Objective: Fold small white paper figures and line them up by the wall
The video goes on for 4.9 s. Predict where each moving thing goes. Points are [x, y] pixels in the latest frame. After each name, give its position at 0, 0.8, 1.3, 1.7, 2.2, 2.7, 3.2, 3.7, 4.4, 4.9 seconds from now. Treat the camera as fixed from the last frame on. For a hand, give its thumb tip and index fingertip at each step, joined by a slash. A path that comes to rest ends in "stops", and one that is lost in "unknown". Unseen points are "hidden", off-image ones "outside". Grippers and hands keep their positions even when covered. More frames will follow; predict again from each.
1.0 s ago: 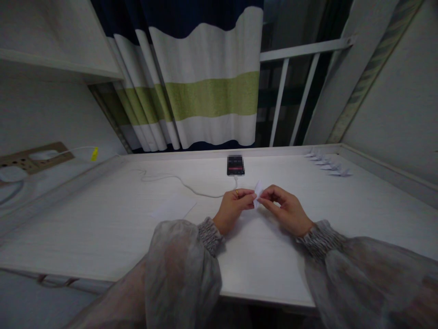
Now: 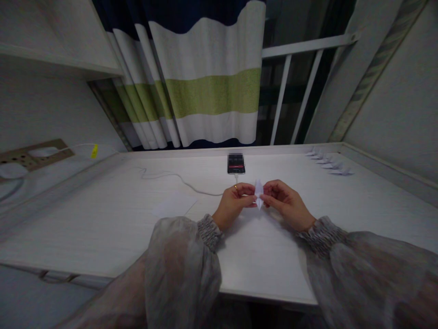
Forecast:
left hand: [259, 198]/[255, 191] [258, 198]/[257, 195] [261, 201]/[256, 196] [260, 197]/[245, 188] [260, 199]/[246, 188] [260, 199]/[247, 188] [259, 197]/[255, 196] [262, 200]/[258, 202] [262, 198]/[261, 198] [260, 195]/[257, 197]
right hand: [261, 197]/[265, 192] [264, 198]/[264, 198] [265, 201]/[264, 201] [261, 199]/[266, 194] [261, 197]/[261, 195] [261, 196]/[261, 200] [260, 196]/[261, 202] [258, 198]/[264, 203] [258, 197]/[262, 206] [260, 195]/[258, 196]

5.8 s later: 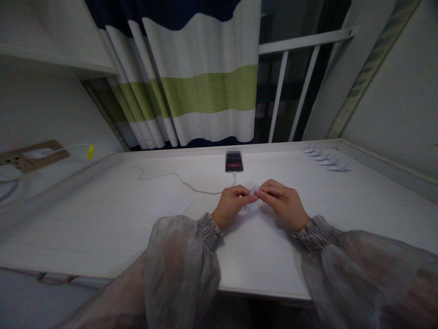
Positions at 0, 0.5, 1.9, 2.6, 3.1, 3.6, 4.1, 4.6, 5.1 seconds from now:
right hand: [256, 192]/[255, 198] [256, 190]/[255, 194] [259, 188]/[254, 193] [263, 184]/[259, 191] [260, 188]/[260, 194] [255, 194]/[258, 197] [258, 192]/[259, 197] [259, 190]/[260, 195] [269, 182]/[267, 187]

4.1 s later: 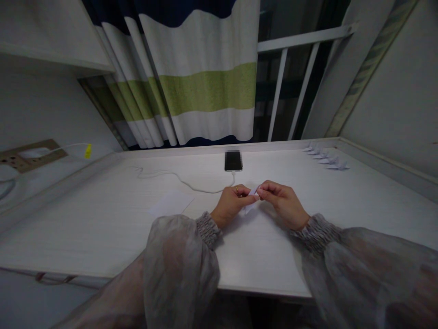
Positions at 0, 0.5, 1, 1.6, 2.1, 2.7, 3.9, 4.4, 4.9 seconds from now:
right hand: [257, 191]/[258, 196] [258, 189]/[259, 193] [268, 180]/[266, 185] [258, 193]/[257, 195] [258, 189]/[261, 195] [258, 190]/[265, 198] [260, 192]/[255, 192] [262, 194]/[258, 193] [262, 197]/[260, 195]

